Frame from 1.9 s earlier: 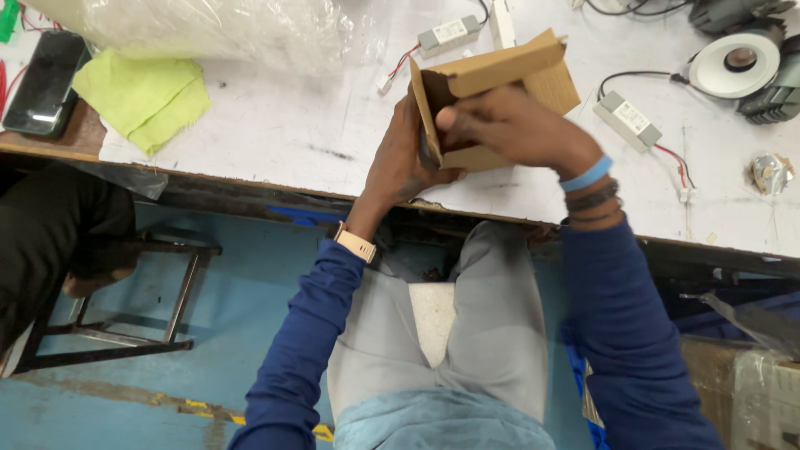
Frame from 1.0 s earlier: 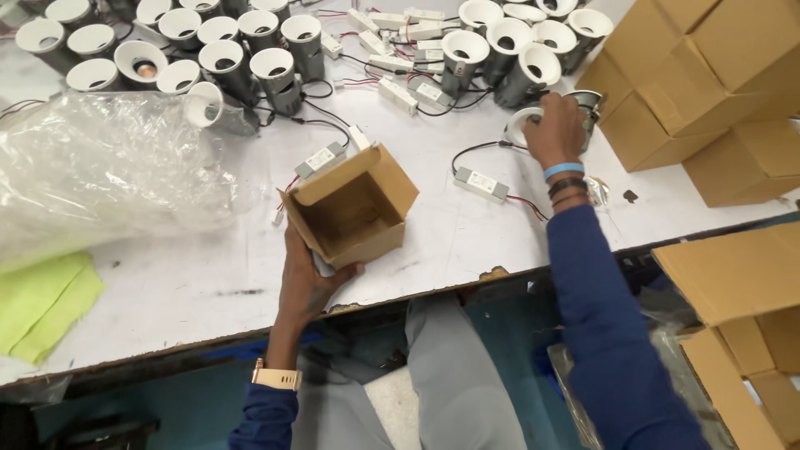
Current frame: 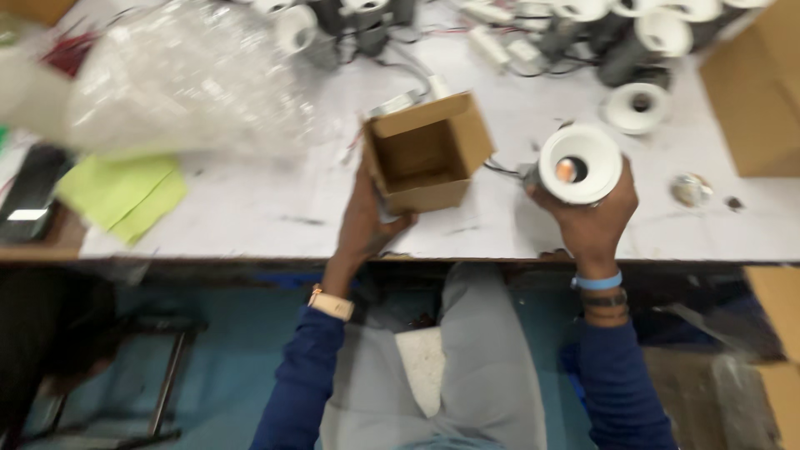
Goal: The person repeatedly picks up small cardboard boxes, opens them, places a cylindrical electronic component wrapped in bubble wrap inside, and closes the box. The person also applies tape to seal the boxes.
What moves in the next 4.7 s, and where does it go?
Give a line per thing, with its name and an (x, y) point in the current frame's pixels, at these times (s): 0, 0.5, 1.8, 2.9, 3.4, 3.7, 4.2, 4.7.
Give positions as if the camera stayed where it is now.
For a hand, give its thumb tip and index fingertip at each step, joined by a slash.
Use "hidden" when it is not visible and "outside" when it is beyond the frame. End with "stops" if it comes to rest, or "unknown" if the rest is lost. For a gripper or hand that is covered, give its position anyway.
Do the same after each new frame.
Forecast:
dark cylindrical downlight with white rim: (579, 166) (502, 195) (499, 182) (499, 182) (499, 182) (499, 182) (499, 182) (496, 190)
clear plastic bag: hidden hidden (481, 231) (512, 278) (506, 315) (521, 237) (509, 159) (487, 176)
left hand: (415, 218)/(371, 149) (309, 107)/(283, 61) (345, 207)/(375, 203) (436, 232)/(463, 223) (433, 211)/(454, 229) (473, 221)/(476, 212) (458, 176)/(457, 183) (452, 198)/(449, 185)
right hand: (532, 185)/(583, 154) (466, 213)/(515, 176) (565, 212)/(545, 215) (497, 249)/(477, 256) (513, 307)/(495, 308) (558, 197)/(553, 194) (505, 129)/(508, 124) (505, 176)/(508, 173)

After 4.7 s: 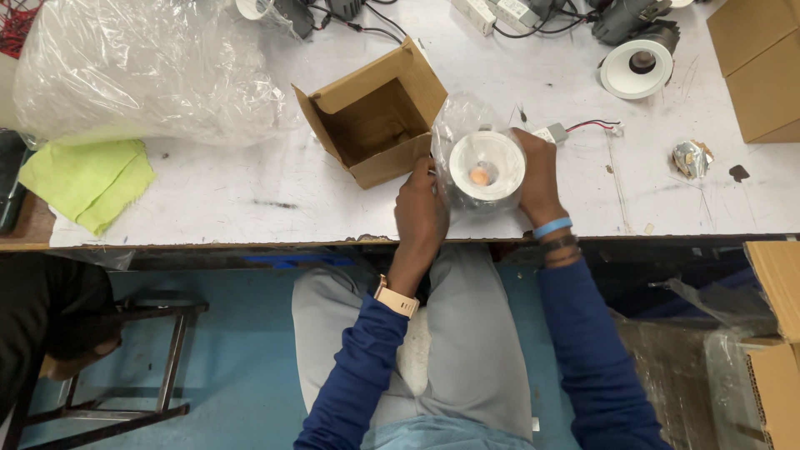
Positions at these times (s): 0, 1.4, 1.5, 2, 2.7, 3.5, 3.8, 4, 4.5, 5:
small brown cardboard box: (371, 119) (359, 108) (350, 124) (354, 143) (358, 134) (383, 161) (362, 163) (378, 165) (379, 142) (375, 150)
dark cylindrical downlight with white rim: (485, 170) (355, 138) (340, 119) (360, 119) (350, 121) (379, 161) (374, 156) (399, 165) stops
clear plastic bag: (479, 153) (357, 136) (343, 117) (374, 118) (355, 115) (380, 160) (375, 156) (399, 165) stops
grey LED driver with wires: (549, 135) (549, 135) (549, 135) (549, 135) (549, 135) (549, 135) (549, 135) (549, 135) (556, 60) (440, 57)
left hand: (441, 179)/(437, 164) (329, 141)/(308, 57) (340, 153)/(331, 45) (351, 180)/(315, 69) (370, 183)/(301, 87) (385, 197)/(319, 87) (376, 201)/(292, 112) (389, 183)/(384, 166) (388, 164)/(383, 135) (413, 200)/(381, 105)
right hand: (499, 151)/(502, 148) (399, 142)/(361, 91) (383, 125)/(352, 77) (389, 127)/(366, 106) (370, 127)/(360, 85) (403, 168)/(384, 138) (410, 163)/(397, 137) (508, 131)/(514, 120) (528, 90)/(578, 54) (391, 89)/(397, 42)

